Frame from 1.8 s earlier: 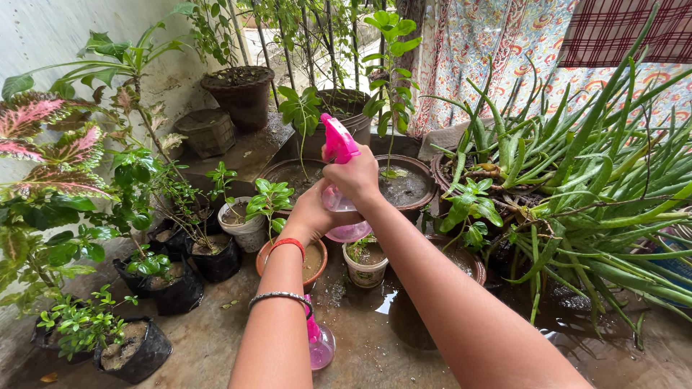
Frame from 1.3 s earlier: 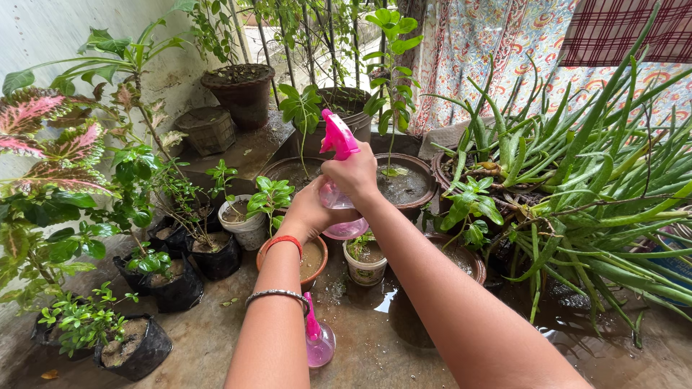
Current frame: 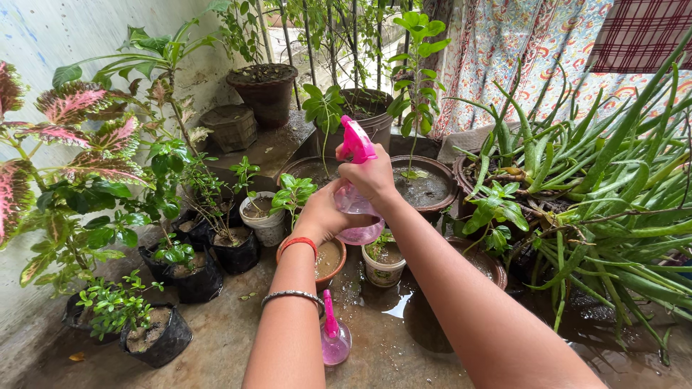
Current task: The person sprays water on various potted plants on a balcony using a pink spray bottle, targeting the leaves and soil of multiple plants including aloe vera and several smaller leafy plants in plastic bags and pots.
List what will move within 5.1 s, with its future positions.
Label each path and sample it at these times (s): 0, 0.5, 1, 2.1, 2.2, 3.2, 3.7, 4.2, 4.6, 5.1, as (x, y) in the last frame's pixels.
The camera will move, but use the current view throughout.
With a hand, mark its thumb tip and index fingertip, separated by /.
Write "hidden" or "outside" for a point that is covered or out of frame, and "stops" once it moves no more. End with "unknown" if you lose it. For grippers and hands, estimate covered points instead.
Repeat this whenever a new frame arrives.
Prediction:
pink spray bottle: (358, 189) (348, 190) (318, 198) (260, 217) (260, 219) (266, 231) (267, 224) (274, 220) (298, 214) (325, 218)
left hand: (374, 224)/(356, 180) (365, 224)/(347, 182) (334, 228)/(324, 194) (286, 247)/(268, 203) (284, 249)/(267, 204) (288, 255)/(282, 229) (290, 252)/(274, 217) (297, 249)/(287, 219) (318, 243)/(307, 214) (347, 242)/(341, 217)
right hand: (343, 169)/(340, 156) (334, 165)/(335, 160) (303, 167)/(307, 164) (231, 186)/(237, 183) (231, 184)/(239, 184) (244, 206)/(249, 203) (240, 203)/(238, 197) (242, 204)/(238, 194) (277, 189)/(277, 185) (309, 194)/(314, 193)

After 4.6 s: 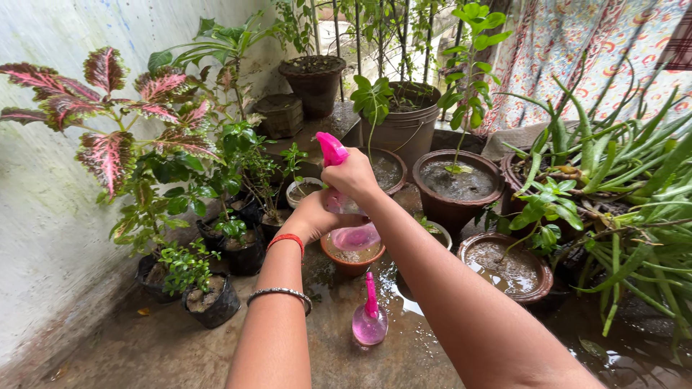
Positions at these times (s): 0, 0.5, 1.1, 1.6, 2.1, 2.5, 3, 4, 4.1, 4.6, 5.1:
pink spray bottle: (345, 198) (370, 203) (349, 196) (307, 188) (244, 188) (203, 194) (182, 193) (221, 199) (229, 198) (264, 189) (285, 187)
left hand: (364, 225)/(352, 199) (392, 227)/(385, 203) (364, 234)/(355, 197) (323, 228)/(313, 185) (278, 227)/(248, 179) (240, 231)/(207, 176) (225, 229)/(188, 175) (258, 228)/(233, 188) (268, 229)/(238, 187) (295, 221)/(273, 180) (315, 219)/(297, 185)
right hand: (327, 173)/(326, 169) (356, 179)/(360, 179) (331, 174)/(324, 161) (287, 172)/(286, 161) (220, 170)/(219, 156) (167, 180)/(164, 169) (147, 176)/(143, 159) (188, 177)/(185, 170) (196, 178)/(182, 161) (238, 169)/(231, 154) (261, 167)/(254, 157)

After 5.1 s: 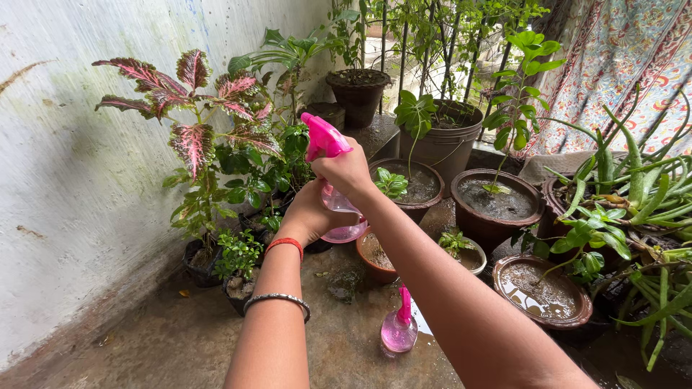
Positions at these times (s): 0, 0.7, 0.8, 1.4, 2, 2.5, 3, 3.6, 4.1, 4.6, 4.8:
pink spray bottle: (338, 186) (340, 187) (337, 190) (320, 228) (334, 278) (334, 282) stops
left hand: (361, 219)/(344, 187) (364, 219)/(345, 185) (360, 221)/(339, 187) (328, 246)/(301, 213) (332, 291)/(326, 276) (333, 300)/(332, 282) (334, 298)/(332, 282) (347, 262)/(346, 257) (385, 263)/(380, 254) (390, 297)/(385, 283) (390, 310)/(387, 295)
right hand: (317, 166)/(311, 156) (322, 169)/(314, 156) (316, 174)/(308, 156) (307, 231)/(318, 214) (331, 282)/(332, 265) (331, 286)/(332, 273) (341, 293)/(341, 273) (357, 275)/(359, 247) (390, 274)/(393, 251) (399, 307)/(417, 297) (395, 318)/(406, 316)

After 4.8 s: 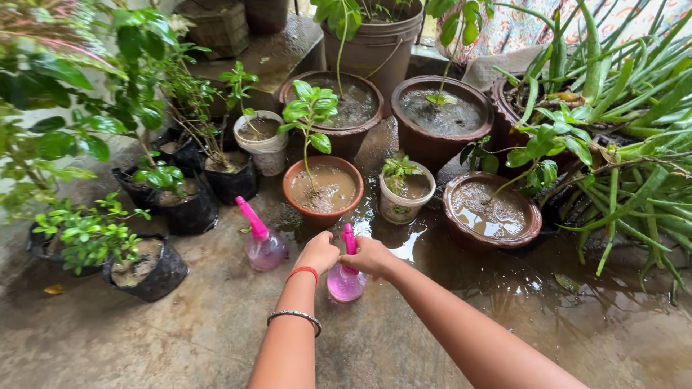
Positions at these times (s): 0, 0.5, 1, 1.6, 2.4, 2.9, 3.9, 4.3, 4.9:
pink spray bottle: (347, 269) (350, 266) (381, 212) (630, 64) outside (636, 200) (613, 233) (615, 231) (633, 226)
left hand: (334, 252)/(330, 235) (340, 252)/(345, 249) (392, 245)/(381, 211) (553, 147)/(523, 84) outside/(644, 76) (597, 253)/(566, 203) (592, 276)/(553, 236) (590, 275)/(549, 235) (602, 271)/(558, 229)
right hand: (340, 261)/(353, 255) (349, 248)/(354, 250) (370, 178)/(380, 194) (552, 42)/outside (676, 30)/(672, 36) (549, 178)/(576, 137) (535, 204)/(545, 181) (539, 202)/(546, 180) (549, 195)/(563, 176)

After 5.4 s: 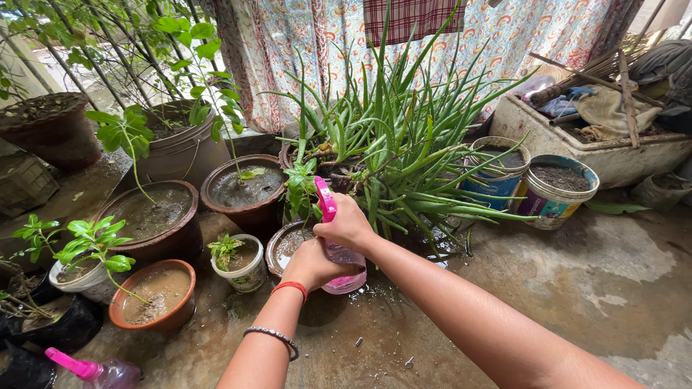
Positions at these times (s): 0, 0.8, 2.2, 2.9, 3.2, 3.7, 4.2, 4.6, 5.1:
pink spray bottle: (339, 242) (339, 241) (303, 230) (304, 218) (323, 229) (342, 251) (345, 249) (343, 244) (339, 240)
left hand: (359, 271)/(340, 247) (360, 271)/(342, 250) (325, 267)/(306, 237) (323, 259)/(306, 206) (340, 266)/(328, 222) (356, 285)/(348, 255) (360, 279)/(352, 256) (357, 275)/(346, 251) (355, 272)/(345, 246)
right hand: (318, 227)/(322, 208) (319, 225)/(326, 212) (282, 213)/(288, 198) (282, 197)/(290, 178) (302, 209)/(306, 190) (323, 232)/(326, 218) (325, 230)/(329, 218) (324, 225)/(327, 216) (321, 220)/(324, 210)

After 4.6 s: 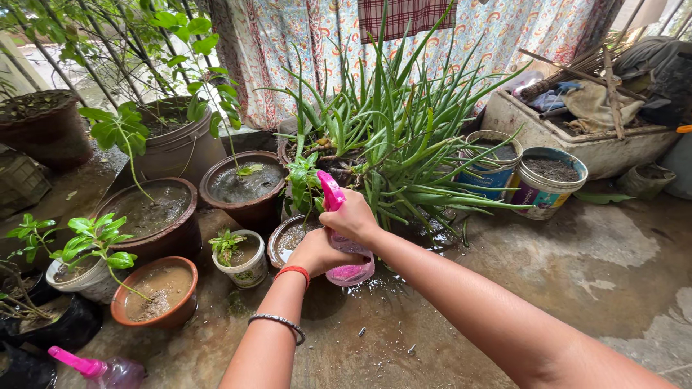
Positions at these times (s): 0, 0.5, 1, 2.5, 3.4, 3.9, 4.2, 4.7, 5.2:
pink spray bottle: (345, 234) (341, 230) (358, 198) (395, 151) (349, 157) (327, 158) (320, 158) (337, 147) (373, 144)
left hand: (360, 264)/(347, 241) (358, 261)/(347, 236) (375, 230)/(361, 202) (421, 184)/(395, 146) (371, 190)/(349, 155) (351, 190)/(329, 159) (347, 189)/(318, 150) (362, 182)/(340, 147) (397, 177)/(373, 142)
right hand: (325, 216)/(329, 207) (323, 211)/(325, 201) (340, 179)/(341, 167) (376, 134)/(383, 121) (330, 137)/(338, 127) (308, 141)/(316, 129) (301, 138)/(309, 124) (318, 132)/(328, 109) (356, 125)/(362, 109)

